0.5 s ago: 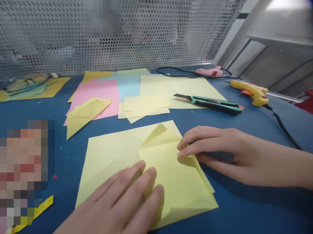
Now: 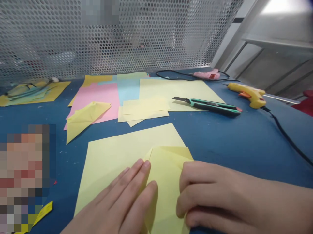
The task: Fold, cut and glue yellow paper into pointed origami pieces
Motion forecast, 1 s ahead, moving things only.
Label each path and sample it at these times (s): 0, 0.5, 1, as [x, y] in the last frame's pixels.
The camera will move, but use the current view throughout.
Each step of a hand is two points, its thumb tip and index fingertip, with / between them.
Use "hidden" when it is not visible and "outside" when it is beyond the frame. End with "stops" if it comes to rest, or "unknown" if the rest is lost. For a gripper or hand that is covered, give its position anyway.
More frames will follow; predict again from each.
left hand: [144, 219]/[152, 185] [137, 207]/[161, 177] [133, 203]/[161, 176]
right hand: [186, 213]/[182, 223] [175, 186]/[162, 168] [178, 173]/[153, 153]

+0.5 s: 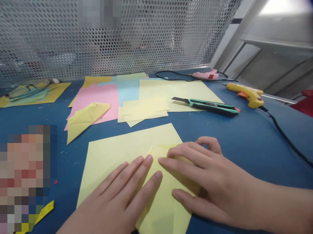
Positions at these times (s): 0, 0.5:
right hand: [174, 185]/[161, 167] [177, 172]/[152, 153]

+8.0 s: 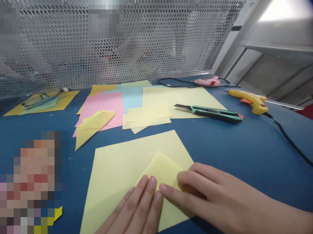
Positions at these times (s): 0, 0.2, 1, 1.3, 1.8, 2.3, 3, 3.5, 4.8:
right hand: [188, 195]/[161, 186] [187, 198]/[160, 185] [247, 201]/[206, 194] [186, 174]/[171, 156] [164, 172]/[155, 151] [171, 166]/[170, 165] [178, 171]/[172, 176] [180, 175]/[166, 174] [178, 177]/[169, 176]

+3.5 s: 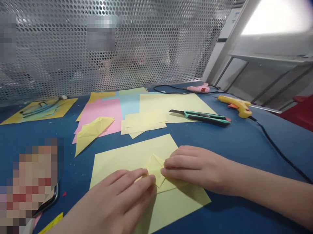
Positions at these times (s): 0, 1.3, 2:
left hand: [126, 198]/[155, 190] [127, 193]/[151, 187] [146, 207]/[159, 191]
right hand: [175, 175]/[163, 175] [174, 177]/[165, 177] [179, 178]/[167, 184]

